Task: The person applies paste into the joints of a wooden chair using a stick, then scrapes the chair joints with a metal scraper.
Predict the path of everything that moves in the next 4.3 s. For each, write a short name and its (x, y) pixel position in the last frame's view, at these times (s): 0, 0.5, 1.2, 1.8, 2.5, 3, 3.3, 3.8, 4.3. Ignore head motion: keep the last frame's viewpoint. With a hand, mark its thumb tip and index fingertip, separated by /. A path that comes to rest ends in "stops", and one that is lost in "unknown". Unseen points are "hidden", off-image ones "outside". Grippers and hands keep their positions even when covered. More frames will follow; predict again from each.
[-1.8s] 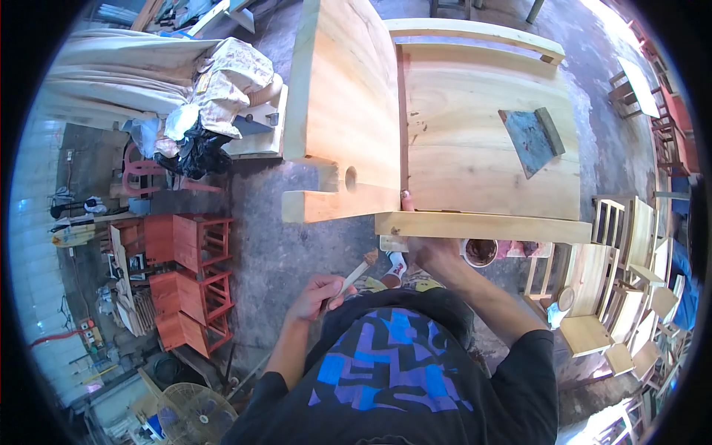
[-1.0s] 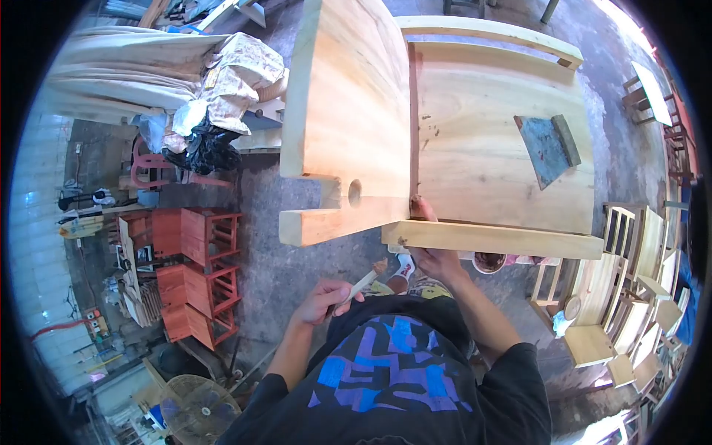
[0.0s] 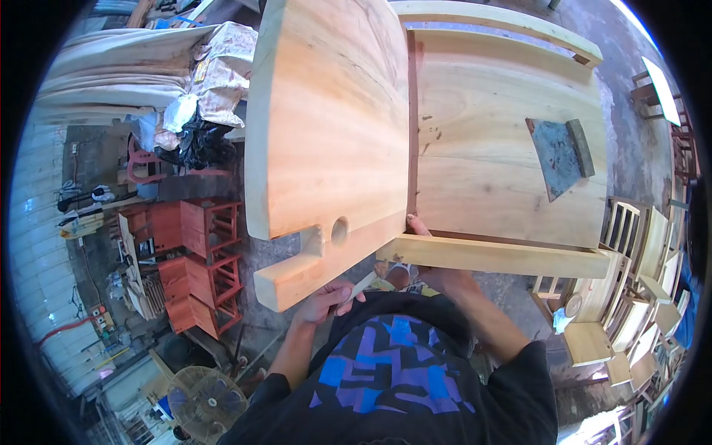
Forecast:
right hand: (416, 249)/(405, 226) (419, 253)/(407, 223) (419, 251)/(425, 211) (417, 250)/(419, 208) (419, 254)/(414, 211) (427, 258)/(415, 221) (432, 263)/(414, 229) (437, 266)/(428, 251) (421, 256)/(413, 219)

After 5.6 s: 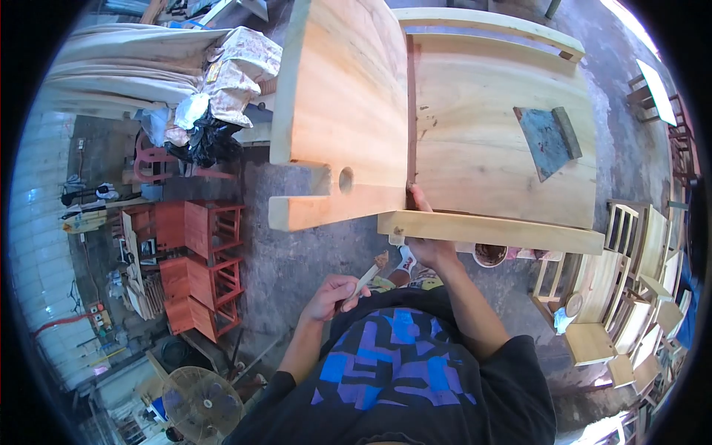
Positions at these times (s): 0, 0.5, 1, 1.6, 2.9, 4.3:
wooden applicator stick: (364, 279) (355, 283) (420, 281) (477, 263) (468, 264) (468, 264)
left hand: (352, 283)/(365, 294) (341, 287)/(356, 295) (401, 284)/(412, 288) (467, 273)/(471, 266) unknown
right hand: (408, 223)/(414, 185) (427, 267)/(425, 232) (464, 319)/(471, 292) (492, 312)/(495, 298) (533, 302)/(533, 290) (582, 162)/(603, 138)

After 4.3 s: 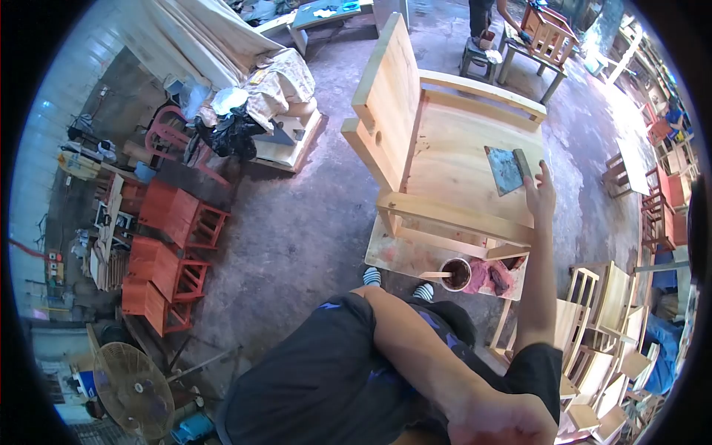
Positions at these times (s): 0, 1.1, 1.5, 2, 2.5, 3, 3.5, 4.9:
metal scraper with wooden handle: (508, 169) (477, 256) (447, 217) (452, 224) (452, 230) (448, 215) (455, 233) (390, 265)
left hand: outside (466, 242)/(471, 238) (429, 205)/(436, 206) (434, 213)/(441, 215) (440, 219)/(445, 223) (447, 210)/(452, 210) (460, 228)/(464, 229) (404, 262)/(406, 257)
right hand: (529, 177)/(545, 160) (492, 228)/(500, 184) (470, 289)/(481, 262) (465, 279)/(473, 258) (471, 274)/(476, 267) (490, 291)/(501, 274) (496, 293)/(495, 274) (470, 305)/(467, 288)

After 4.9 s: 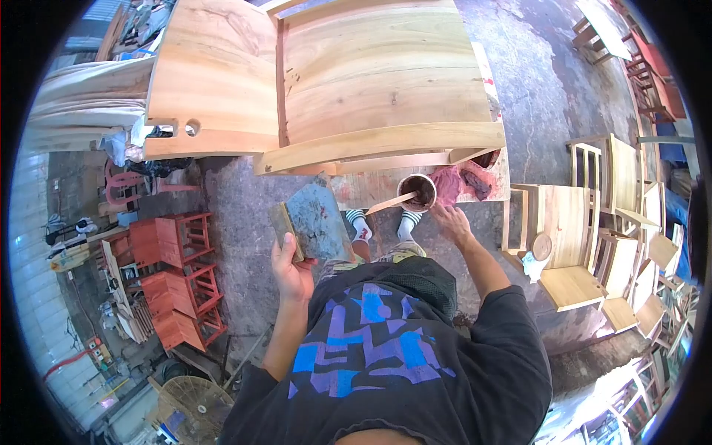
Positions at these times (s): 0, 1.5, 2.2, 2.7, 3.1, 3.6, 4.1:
metal scraper with wooden handle: (311, 224) (257, 245) (243, 241) (242, 234) (316, 54) (354, 8) (326, 30)
left hand: (286, 234)/(293, 224) (236, 255)/(243, 246) (224, 251)/(233, 237) (251, 243)/(252, 210) (146, 316)/(152, 316) (131, 402)/(134, 441) (116, 390)/(112, 425)
right hand: (443, 224)/(433, 206) (408, 221)/(411, 220) (389, 225)/(396, 224) (267, 253)/(205, 185) (347, 63)/(377, 11) (369, 43)/(341, 35) (345, 52)/(340, 32)

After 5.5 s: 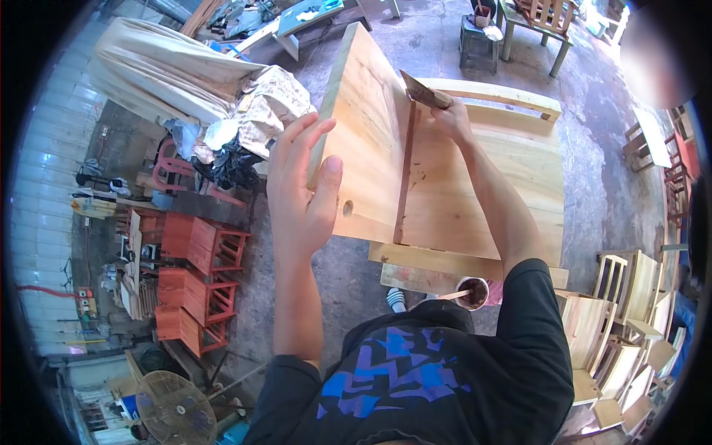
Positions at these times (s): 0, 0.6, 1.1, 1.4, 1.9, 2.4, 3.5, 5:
metal scraper with wooden handle: (426, 93) (426, 92) (423, 89) (422, 86) (422, 85) (422, 85) (425, 104) (418, 177)
right hand: (436, 108)/(426, 91) (436, 109)/(427, 94) (438, 111)/(425, 97) (436, 107)/(425, 94) (436, 105)/(422, 86) (438, 104)/(438, 104) (442, 122)/(423, 108) (442, 202)/(419, 187)

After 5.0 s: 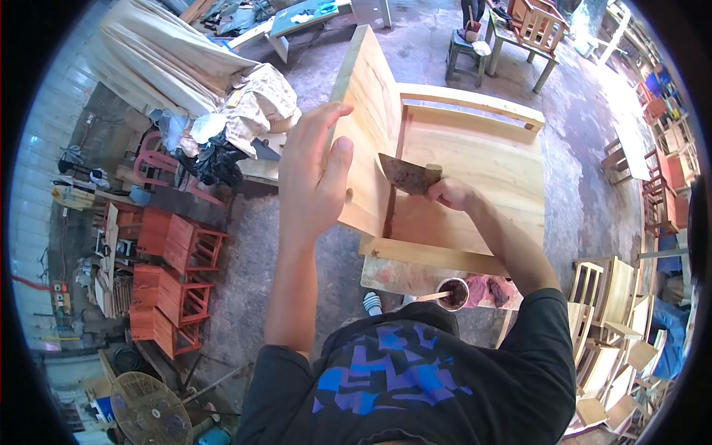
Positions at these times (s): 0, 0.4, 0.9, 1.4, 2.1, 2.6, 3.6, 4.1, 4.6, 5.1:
metal scraper with wooden handle: (409, 176) (405, 193) (403, 217) (401, 225) (469, 214) (410, 277) (446, 142) (417, 102) stops
left hand: (345, 140)/(346, 111) (342, 143)/(346, 113) (341, 142)/(344, 113) (336, 141)/(341, 113) (327, 265)/(323, 255) (386, 304)/(391, 295) (347, 286)/(349, 276) (332, 301)/(332, 293) (320, 308)/(320, 301) (320, 304)/(320, 297)
right hand: (431, 199)/(409, 185) (428, 216)/(408, 203) (428, 237)/(412, 225) (429, 243)/(411, 231) (486, 252)/(471, 209) (416, 320)/(408, 274) (458, 143)/(455, 126) (429, 100)/(425, 89) (427, 97)/(423, 87) (422, 93)/(414, 90)

